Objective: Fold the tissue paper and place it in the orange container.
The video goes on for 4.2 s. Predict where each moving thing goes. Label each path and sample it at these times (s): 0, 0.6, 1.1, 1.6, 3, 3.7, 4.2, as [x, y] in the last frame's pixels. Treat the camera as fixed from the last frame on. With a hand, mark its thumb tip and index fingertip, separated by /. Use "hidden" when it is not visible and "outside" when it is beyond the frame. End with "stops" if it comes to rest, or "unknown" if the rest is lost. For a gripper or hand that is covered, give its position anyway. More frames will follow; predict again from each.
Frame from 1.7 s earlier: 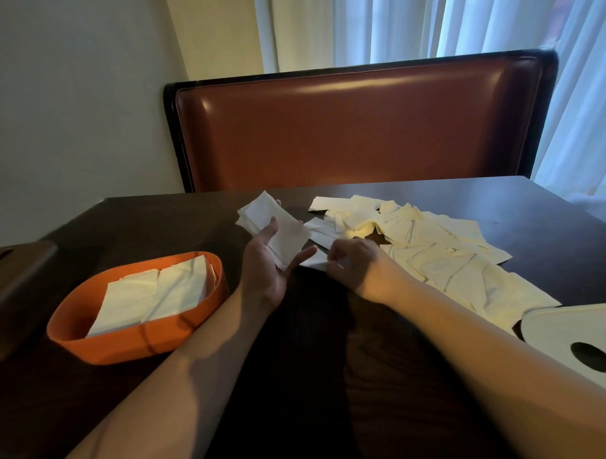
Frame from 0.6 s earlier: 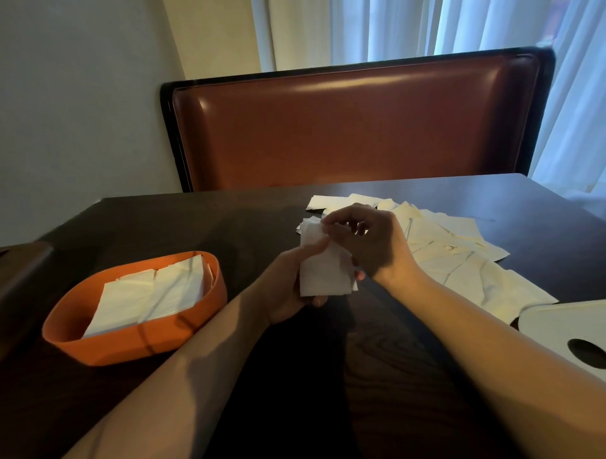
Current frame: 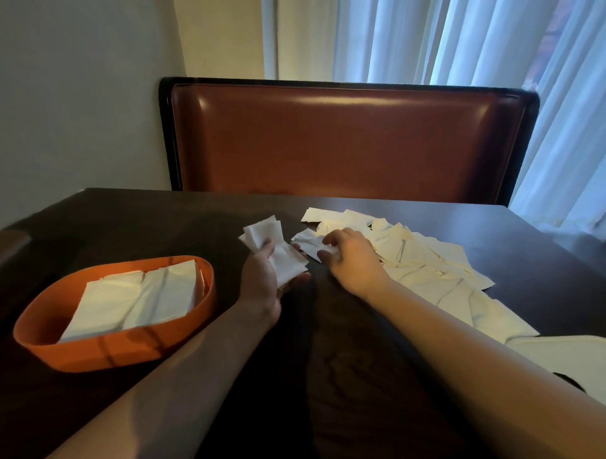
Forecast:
stack of white tissues: [276, 250] [266, 244] [286, 252] [287, 253] [292, 251] [316, 269] [317, 264]
folded white tissue: [314, 243] [321, 271] [338, 271] [348, 260] [340, 252] [322, 267] [319, 256]
left hand: [275, 238]/[281, 241] [263, 231]/[276, 234] [285, 239]/[298, 245] [285, 240]/[295, 241] [294, 237]/[311, 238] [308, 234]/[345, 255] [296, 228]/[343, 247]
right hand: [319, 248]/[323, 238] [322, 289]/[326, 293] [336, 245]/[344, 259] [357, 239]/[359, 257] [340, 226]/[333, 217] [331, 226]/[325, 229] [333, 227]/[334, 227]

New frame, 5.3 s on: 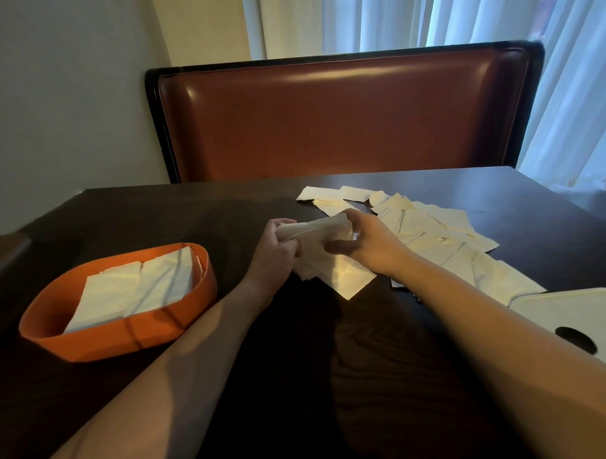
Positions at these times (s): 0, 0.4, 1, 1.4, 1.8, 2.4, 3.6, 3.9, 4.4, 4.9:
stack of white tissues: [315, 240] [316, 229] [324, 243] [325, 237] [329, 216] [297, 227] [283, 233] [283, 232] [283, 226] [312, 249]
folded white tissue: hidden hidden hidden hidden [342, 253] [342, 253] [343, 245] [346, 240] [341, 240] [325, 244]
left hand: [297, 244]/[297, 222] [293, 235]/[295, 227] [306, 238]/[310, 232] [306, 232]/[316, 238] [309, 217]/[321, 227] [308, 224]/[325, 227] [302, 222]/[304, 230] [301, 221]/[302, 228] [291, 209]/[309, 218] [303, 214]/[350, 245]
right hand: [322, 244]/[329, 225] [330, 234]/[334, 237] [329, 245]/[338, 229] [339, 224]/[344, 229] [347, 201]/[340, 207] [339, 210]/[347, 222] [336, 230]/[345, 213] [354, 209]/[353, 210] [337, 204]/[329, 198] [331, 206]/[328, 201]

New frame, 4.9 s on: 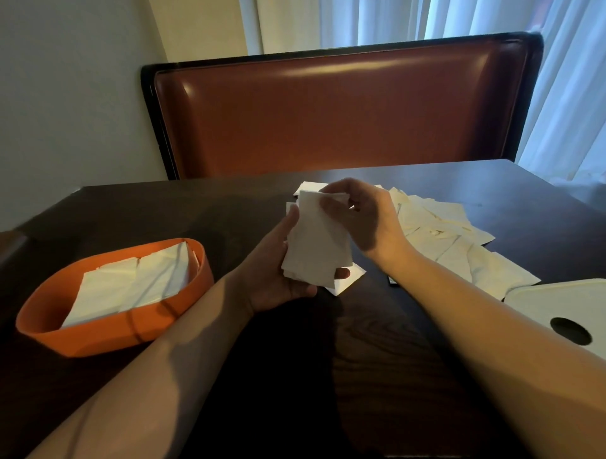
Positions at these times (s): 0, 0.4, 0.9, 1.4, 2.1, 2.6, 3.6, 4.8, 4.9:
stack of white tissues: [308, 242] [309, 242] [310, 242] [313, 242] [297, 229] [306, 230] [303, 210] [290, 220] [265, 214]
folded white tissue: [319, 237] [329, 229] [325, 230] [335, 226] [340, 215] [312, 229] hidden hidden hidden
left hand: [298, 208]/[346, 238] [311, 220]/[336, 237] [314, 219]/[345, 235] [319, 231]/[344, 236] [296, 212]/[325, 217] [284, 201]/[332, 218] [293, 221]/[292, 199] [303, 220]/[314, 219] [284, 213]/[291, 207]
right hand: [326, 199]/[323, 195] [342, 193]/[336, 194] [340, 189]/[335, 186] [344, 184]/[343, 184] [342, 178]/[329, 180] [326, 197]/[324, 190] [318, 218]/[327, 218] [334, 204]/[337, 227] [328, 227]/[348, 241]

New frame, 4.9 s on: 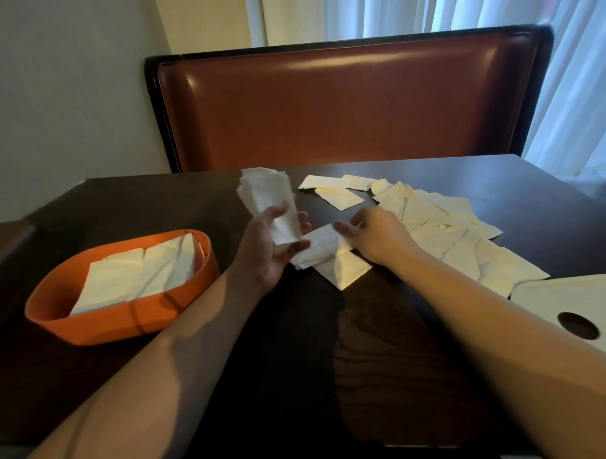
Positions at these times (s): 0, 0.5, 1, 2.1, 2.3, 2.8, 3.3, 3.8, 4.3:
stack of white tissues: [271, 206] [266, 206] [306, 218] [294, 216] [309, 223] [285, 215] [279, 209] [272, 211] [275, 206]
folded white tissue: [320, 245] [339, 221] [315, 217] hidden hidden hidden hidden hidden hidden
folded white tissue: [343, 270] [343, 270] [343, 270] [324, 226] [317, 223] hidden hidden hidden hidden
folded white tissue: hidden hidden hidden hidden hidden hidden [351, 181] [344, 185] [336, 189]
left hand: [290, 205]/[297, 199] [287, 204]/[282, 205] [283, 191]/[328, 203] [298, 198]/[321, 205] [289, 193]/[334, 210] [300, 202]/[305, 209] [291, 195]/[294, 199] [284, 194]/[285, 199] [288, 194]/[292, 197]
right hand: [333, 220]/[353, 234] [344, 203]/[349, 202] [326, 197]/[329, 180] [321, 213]/[317, 187] [315, 212]/[323, 184] [326, 205]/[339, 192] [327, 193]/[332, 176] [326, 192]/[335, 182] [326, 184]/[332, 178]

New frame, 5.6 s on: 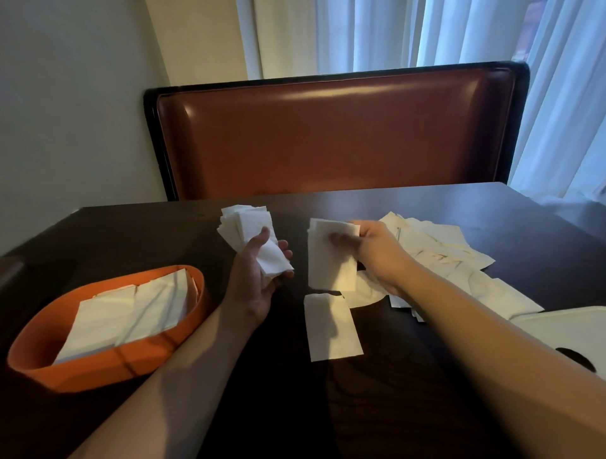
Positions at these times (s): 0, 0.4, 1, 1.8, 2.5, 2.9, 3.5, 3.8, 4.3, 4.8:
stack of white tissues: [257, 241] [281, 252] [290, 246] [300, 262] [307, 265] [305, 227] [122, 271] [101, 300] [100, 310] [101, 317]
folded white tissue: [332, 254] [310, 246] [296, 243] hidden hidden hidden hidden hidden hidden hidden
left hand: [271, 228]/[271, 231] [284, 233]/[302, 242] [285, 232]/[303, 234] [288, 264]/[290, 248] [287, 268]/[288, 247] [287, 219]/[275, 200] [86, 272]/[71, 241] [57, 300]/[34, 272] [72, 312]/[44, 280] [105, 309]/[104, 280]
right hand: [333, 231]/[325, 238] [317, 226]/[310, 228] [316, 219]/[325, 219] [315, 277]/[318, 260] [315, 278]/[311, 254] [309, 226]/[309, 211] [141, 257]/[144, 258] [112, 273]/[114, 266] [104, 286]/[111, 259] [119, 291]/[112, 284]

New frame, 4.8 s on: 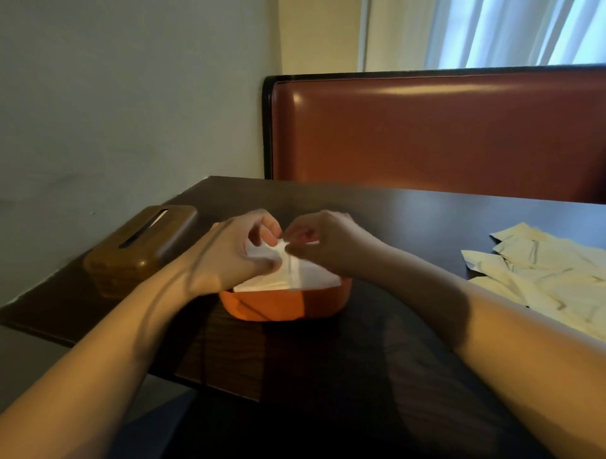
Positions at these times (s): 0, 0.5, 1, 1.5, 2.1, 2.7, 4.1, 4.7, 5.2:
loose pile of white tissues: [549, 279] [549, 279] [549, 279] [549, 279] [549, 279] [549, 279] [549, 279] [543, 298] [461, 308]
folded white tissue: hidden [462, 324] [452, 318] [431, 275] [435, 276] [445, 271] [458, 264] [446, 249] [424, 237]
folded white tissue: [519, 295] [519, 295] [515, 266] [505, 282] [502, 284] [498, 279] [512, 268] hidden hidden
left hand: [283, 260]/[284, 236] [472, 309]/[447, 282] [469, 295]/[464, 283] [440, 252]/[432, 247] [440, 259]/[432, 241] [430, 239]/[448, 238] [471, 254]/[475, 262] [448, 239]/[460, 242] [425, 227]/[433, 230]
right hand: [287, 248]/[280, 241] [471, 259]/[480, 255] [492, 241]/[493, 244] [489, 249]/[485, 256] [487, 260]/[482, 248] [478, 250]/[478, 234] [475, 246]/[474, 232] [545, 269]/[575, 259] [452, 271]/[471, 254]

